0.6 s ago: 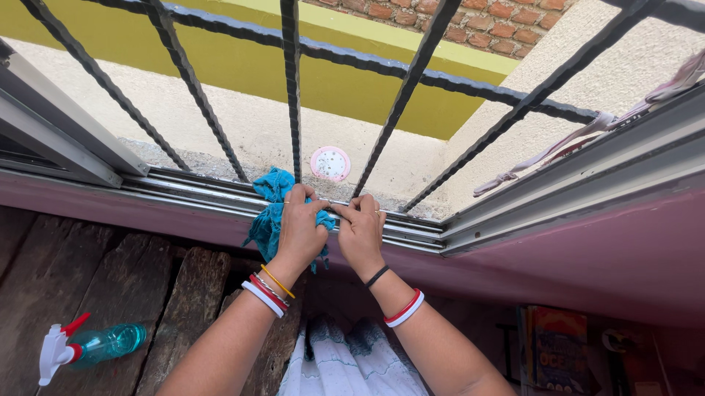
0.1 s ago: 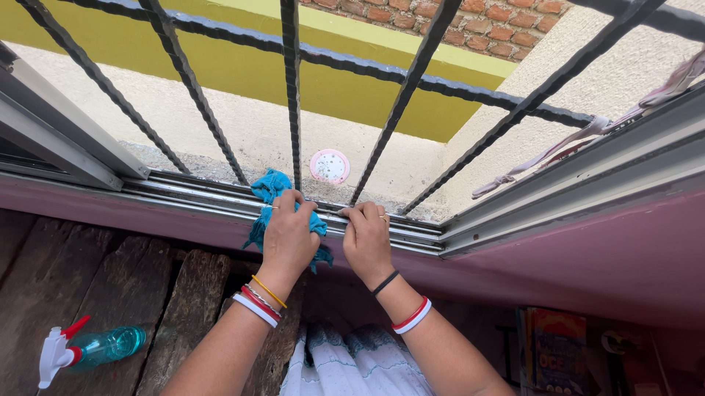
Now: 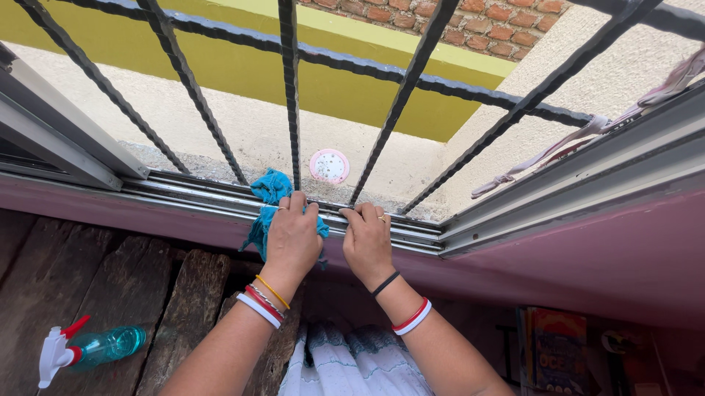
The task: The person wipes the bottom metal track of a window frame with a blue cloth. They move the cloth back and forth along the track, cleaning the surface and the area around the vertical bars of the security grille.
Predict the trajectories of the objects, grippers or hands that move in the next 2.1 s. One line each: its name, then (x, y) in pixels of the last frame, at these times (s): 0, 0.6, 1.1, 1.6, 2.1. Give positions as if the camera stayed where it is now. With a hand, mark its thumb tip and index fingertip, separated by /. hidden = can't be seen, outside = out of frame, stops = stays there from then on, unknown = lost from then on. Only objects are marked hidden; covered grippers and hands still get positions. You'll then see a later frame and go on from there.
blue cloth: (277, 215) (285, 220) (312, 218) (288, 211) (346, 212)
left hand: (310, 229)/(314, 212) (314, 221)/(325, 193) (361, 241)/(364, 219) (299, 195)/(310, 184) (339, 207)/(329, 198)
right hand: (351, 226)/(342, 213) (346, 218)/(337, 196) (376, 211)/(367, 204) (374, 212)/(364, 208) (360, 207)/(354, 199)

